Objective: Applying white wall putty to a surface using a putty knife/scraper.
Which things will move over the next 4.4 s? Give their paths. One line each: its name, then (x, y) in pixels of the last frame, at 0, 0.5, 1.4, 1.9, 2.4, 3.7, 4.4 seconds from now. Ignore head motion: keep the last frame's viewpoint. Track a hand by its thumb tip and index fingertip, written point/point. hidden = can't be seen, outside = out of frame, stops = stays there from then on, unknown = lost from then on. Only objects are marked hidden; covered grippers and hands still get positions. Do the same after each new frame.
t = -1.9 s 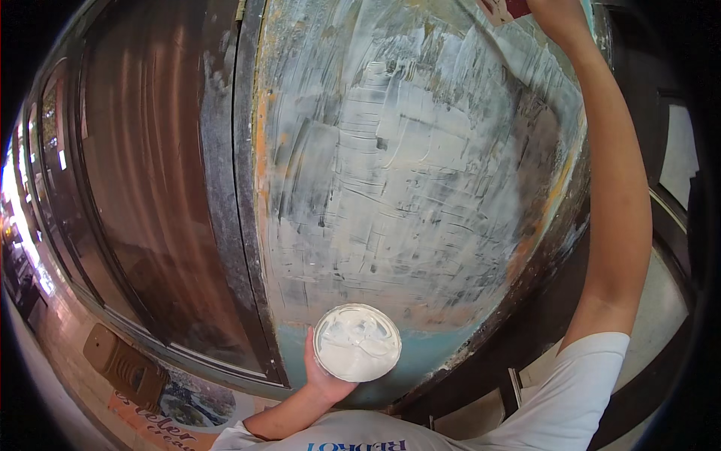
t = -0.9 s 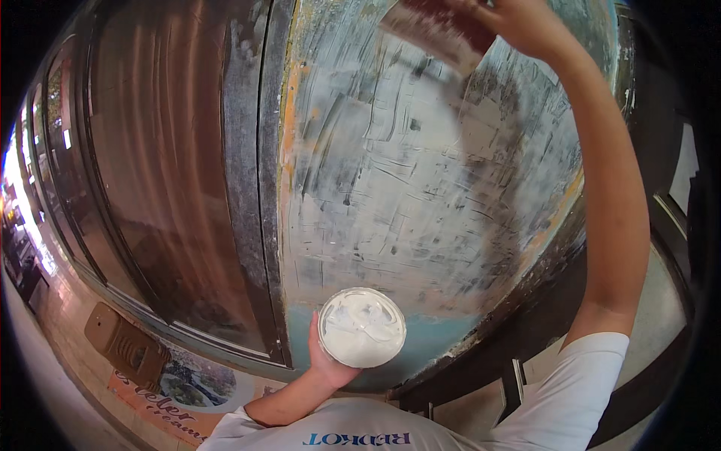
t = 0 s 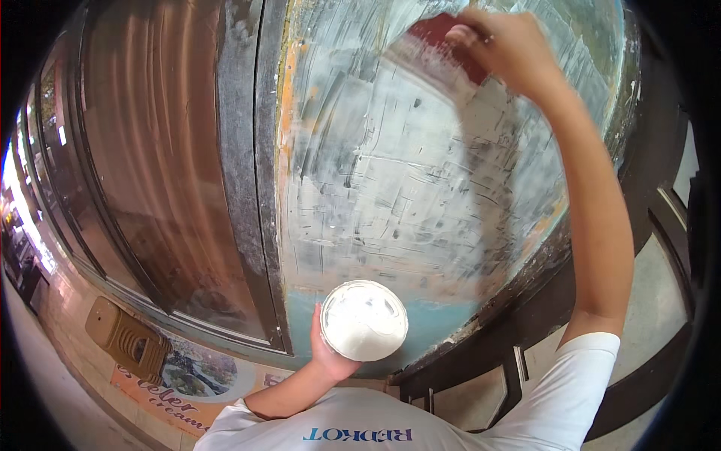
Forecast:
round tub of white putty: (364, 321) (359, 323) (338, 323) (333, 325) (345, 335) hidden hidden
red putty scraper: (437, 53) (370, 148) (383, 28) (462, 13) (475, 77) (546, 109) (575, 98)
left hand: (318, 301)/(361, 290) (313, 305)/(357, 293) (293, 307)/(336, 296) (290, 308)/(329, 297) (297, 317)/(338, 306) unknown
right hand: (451, 40)/(463, 33) (388, 124)/(399, 124) (384, 19)/(391, 10) outside (486, 62)/(493, 56) (556, 98)/(559, 86) (592, 91)/(592, 77)

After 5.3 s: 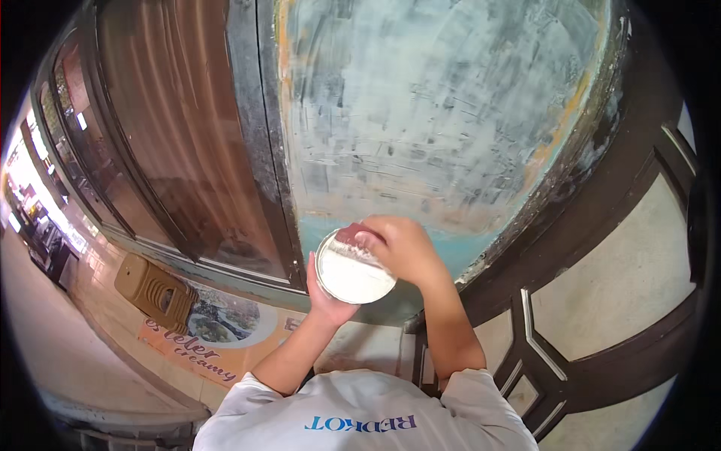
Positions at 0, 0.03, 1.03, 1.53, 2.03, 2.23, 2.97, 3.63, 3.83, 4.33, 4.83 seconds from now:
round tub of white putty: (354, 268) (350, 267) (298, 225) (296, 203) (317, 193) (319, 191) (301, 191) (292, 197) (288, 198) (284, 202) (292, 204)
red putty scraper: (358, 244) (353, 241) (315, 194) (309, 192) (338, 167) (332, 159) (315, 29) (302, 45) (310, 84) (336, 65) outside
left hand: (311, 253)/(345, 236) (308, 250)/(341, 233) (259, 204)/(297, 192) (256, 189)/(294, 175) (272, 182)/(310, 164) (271, 182)/(308, 162) (255, 183)/(291, 163) (248, 188)/(284, 170) (243, 190)/(278, 172) (243, 191)/(278, 174) (251, 194)/(286, 177)
right hand: (356, 246)/(358, 236) (351, 243)/(354, 234) (338, 194)/(345, 187) (337, 185)/(329, 180) (350, 157)/(340, 132) (349, 147)/(348, 136) (324, 9)/(336, 2) (316, 24)/(332, 18) (317, 68)/(330, 60) (347, 47)/(362, 43) outside

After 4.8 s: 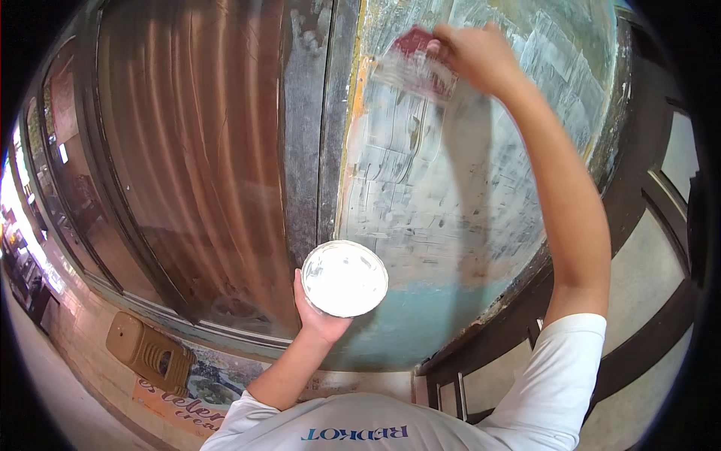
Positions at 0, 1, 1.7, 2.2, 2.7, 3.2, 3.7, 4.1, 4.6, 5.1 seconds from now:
round tub of white putty: (345, 278) (350, 285) (340, 288) (338, 290) (336, 292) (339, 293) (350, 296) (345, 298) (343, 301) (341, 304)
red putty scraper: (415, 65) (389, 40) (381, 61) (397, 80) (399, 66) (420, 0) (394, 97) (368, 193) (403, 28) (378, 157)
right hand: (430, 49)/(442, 44) (407, 62)/(411, 56) (394, 99)/(393, 91) (422, 76)/(426, 71) (417, 45)/(433, 37) (449, 16)/(444, 2) (409, 133)/(395, 116) (397, 183)/(390, 177) (430, 54)/(421, 41) (401, 154)/(402, 147)

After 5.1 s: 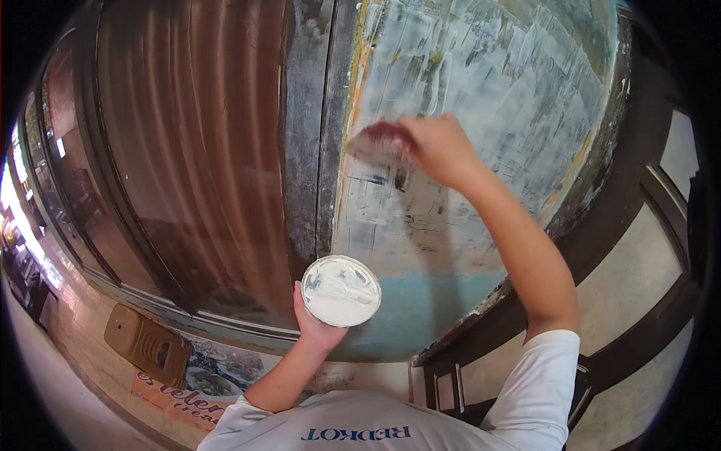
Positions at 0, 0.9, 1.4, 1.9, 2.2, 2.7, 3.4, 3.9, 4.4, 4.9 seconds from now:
round tub of white putty: (341, 291) (326, 304) (325, 308) (324, 312) (333, 308) (348, 301) (351, 269) (367, 261) (369, 265) (363, 271)
red putty scraper: (381, 144) (373, 209) (376, 226) (380, 244) (353, 295) (359, 283) (399, 243) (390, 222) (406, 89) (391, 137)
left hand: (297, 281)/(329, 264) (283, 294)/(318, 278) unknown
right hand: (403, 142)/(405, 135) (391, 210)/(393, 203) (435, 10)/outside (391, 264)/(390, 249) (365, 298)/(365, 286) (370, 285)/(368, 272) (411, 250)/(412, 234) (414, 219)/(414, 207) (429, 82)/(429, 70) (432, 120)/(422, 111)

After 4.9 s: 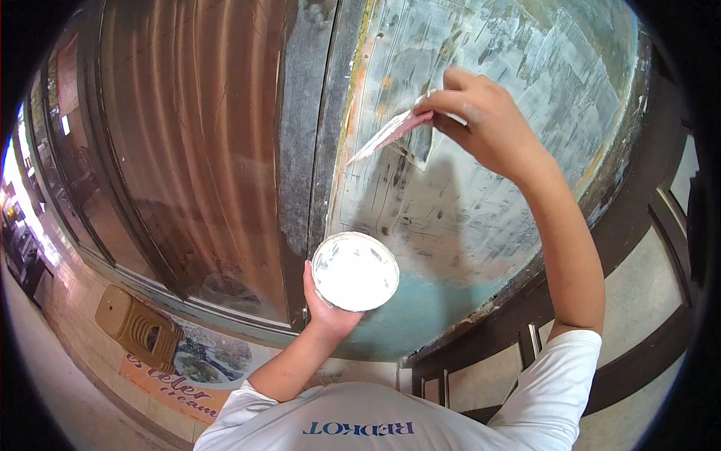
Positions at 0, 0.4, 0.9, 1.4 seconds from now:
red putty scraper: (392, 134) (401, 184) (426, 185) (448, 75)
right hand: (438, 119)/(427, 108) (441, 166)/(427, 154) (447, 176)/(436, 161) (448, 48)/(443, 35)

